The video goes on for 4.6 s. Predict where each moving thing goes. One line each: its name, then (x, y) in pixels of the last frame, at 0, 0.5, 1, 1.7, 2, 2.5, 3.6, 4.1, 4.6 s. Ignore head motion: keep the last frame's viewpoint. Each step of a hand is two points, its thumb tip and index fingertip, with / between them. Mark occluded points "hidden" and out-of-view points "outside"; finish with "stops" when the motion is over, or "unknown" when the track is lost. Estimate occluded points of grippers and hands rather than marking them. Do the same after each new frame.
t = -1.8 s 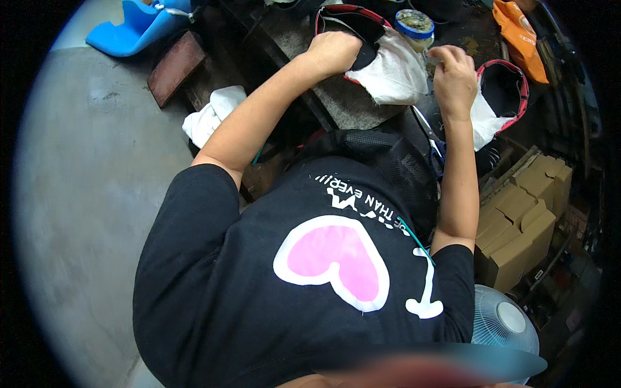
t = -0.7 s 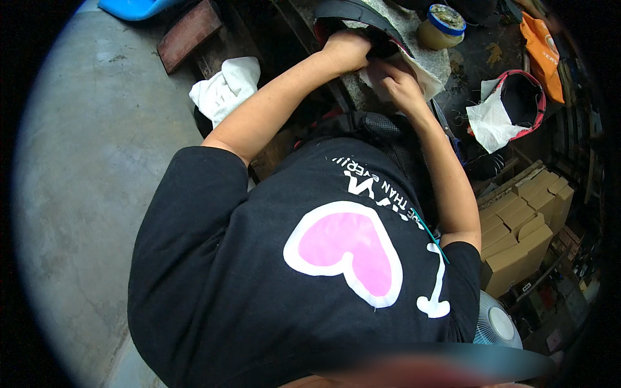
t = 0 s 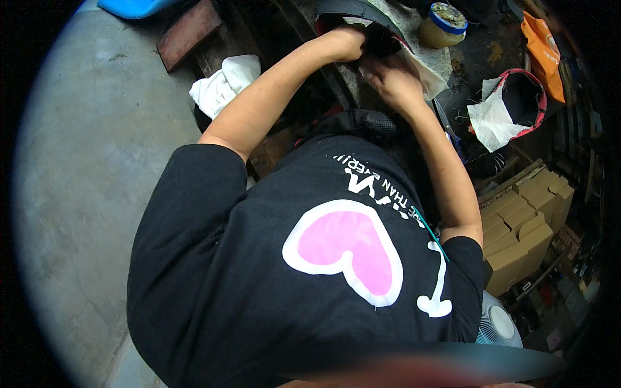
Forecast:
red and black shoe upper with white lining: (381, 44) (382, 45) (381, 43) (377, 48) (371, 47) (520, 128) (512, 114) stops
red and black shoe upper with white lining: hidden hidden hidden hidden outside outside outside (410, 45) (377, 43)
left hand: (354, 51)/(354, 48) (355, 50)/(354, 48) (356, 47)/(355, 46) (357, 49)/(359, 43) (359, 52)/(358, 48) (414, 94)/(433, 78) (405, 38)/(416, 5) (364, 34)/(371, 2) (376, 49)/(378, 6)
right hand: (366, 77)/(364, 63) (363, 84)/(358, 72) (371, 76)/(367, 66) (374, 90)/(370, 77) (421, 72)/(429, 36) (524, 166)/(548, 175) unknown

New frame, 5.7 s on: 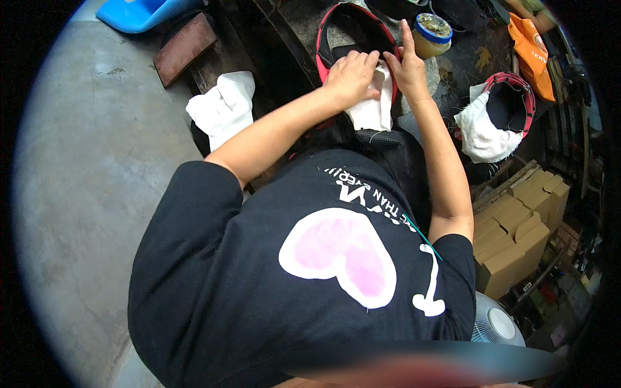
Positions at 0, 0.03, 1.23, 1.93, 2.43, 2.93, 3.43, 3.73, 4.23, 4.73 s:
left hand: (374, 82)/(373, 48) (375, 86)/(372, 46) (375, 95)/(387, 78) (390, 55)/(389, 44) (390, 67)/(391, 58) (389, 67)/(388, 63) (388, 60)/(385, 57) (393, 66)/(389, 57) (393, 60)/(390, 52) (395, 56)/(394, 49)
right hand: (385, 54)/(403, 23) (387, 53)/(404, 23) (403, 64)/(411, 64) (409, 66)/(418, 60) (396, 67)/(410, 55) (396, 69)/(409, 54) (394, 68)/(407, 53) (397, 65)/(408, 55) (396, 62)/(407, 57) (402, 62)/(407, 57)

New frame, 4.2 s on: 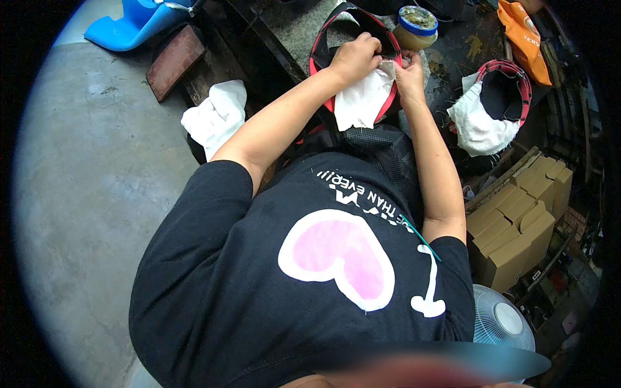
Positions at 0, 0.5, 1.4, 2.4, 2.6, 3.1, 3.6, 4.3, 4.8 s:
left hand: (380, 57)/(377, 49) (382, 53)/(381, 46) (373, 58)/(372, 55) (384, 69)/(390, 56) (387, 70)/(385, 64) stops
right hand: (385, 59)/(396, 52) (391, 59)/(396, 52) (381, 59)/(398, 50) (395, 75)/(399, 70) (397, 73)/(404, 66) (391, 67)/(394, 59) (397, 65)/(399, 63) (392, 69)/(394, 64) (393, 66)/(399, 59)

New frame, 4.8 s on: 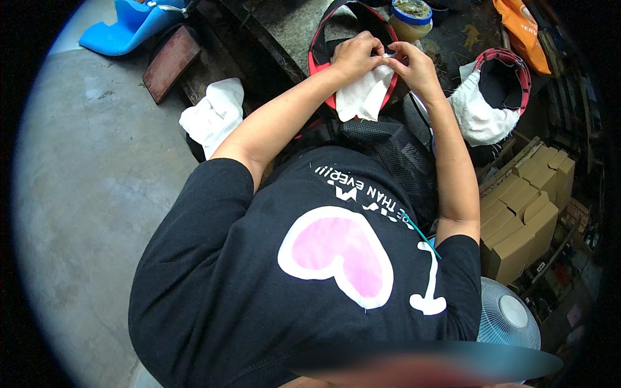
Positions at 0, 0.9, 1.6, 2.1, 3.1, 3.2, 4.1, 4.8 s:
red and black shoe upper with white lining: (354, 58) (355, 58) (335, 56) (336, 58) (341, 58) (341, 58) (355, 61) (355, 61)
left hand: (385, 61)/(378, 54) (384, 62)/(377, 46) (359, 47)/(360, 42) (366, 49)/(361, 43) (368, 50)/(367, 45) (369, 49)/(368, 45) (321, 135)/(319, 118) (357, 117)/(355, 123)
right hand: (389, 57)/(395, 50) (395, 63)/(390, 48) (371, 48)/(370, 41) (373, 54)/(372, 43) (377, 46)/(379, 45) (378, 46)/(381, 45) (457, 157)/(461, 153) (404, 192)/(423, 164)

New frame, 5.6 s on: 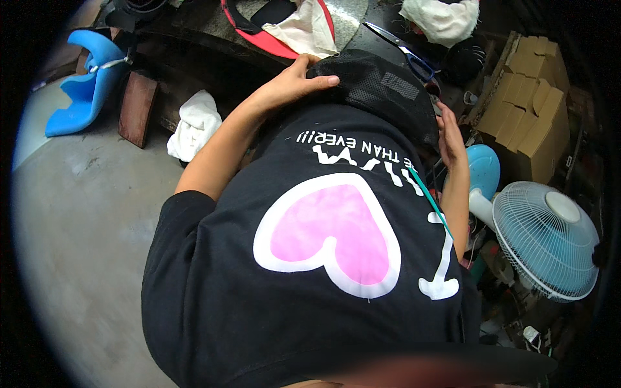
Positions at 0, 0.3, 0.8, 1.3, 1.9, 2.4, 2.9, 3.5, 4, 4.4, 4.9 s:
black mesh bag: (376, 85) (383, 85) (395, 98) (400, 105) (391, 104) (385, 91) (388, 105) (391, 100) (411, 127) (412, 145) (409, 147)
left hand: (336, 79)/(324, 68) (331, 81)/(336, 59) (329, 105)/(360, 90) (340, 100)/(351, 97) (369, 90)/(374, 70) (372, 80)/(390, 55) (386, 95)/(410, 69) (353, 53)/(347, 45) (398, 101)/(392, 98) (400, 130)/(406, 122) (399, 136)/(398, 130)
right hand: (443, 109)/(436, 106) (436, 114)/(429, 103) (436, 107)/(422, 104) (435, 135)/(444, 113) (436, 130)/(441, 121) (427, 115)/(435, 113) (444, 106)/(440, 88) (445, 100)/(444, 102) (458, 139)/(456, 142) (437, 147)/(433, 146) (422, 153)/(418, 150)

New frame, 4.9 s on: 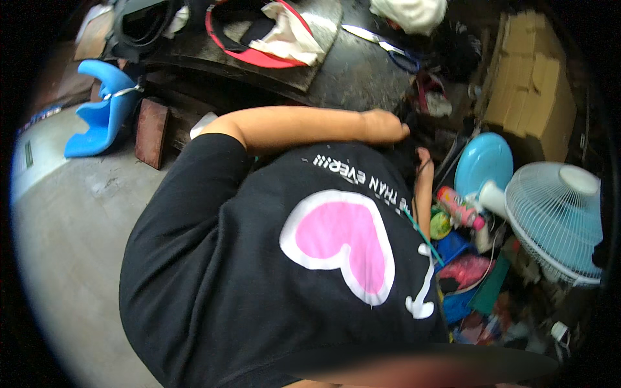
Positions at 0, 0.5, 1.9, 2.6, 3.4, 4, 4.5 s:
left hand: (393, 140)/(392, 134) (415, 156)/(415, 153) (390, 153)/(391, 139) (406, 141)/(405, 131) (367, 100)/(375, 90) (403, 136)/(403, 124) (395, 142)/(397, 135)

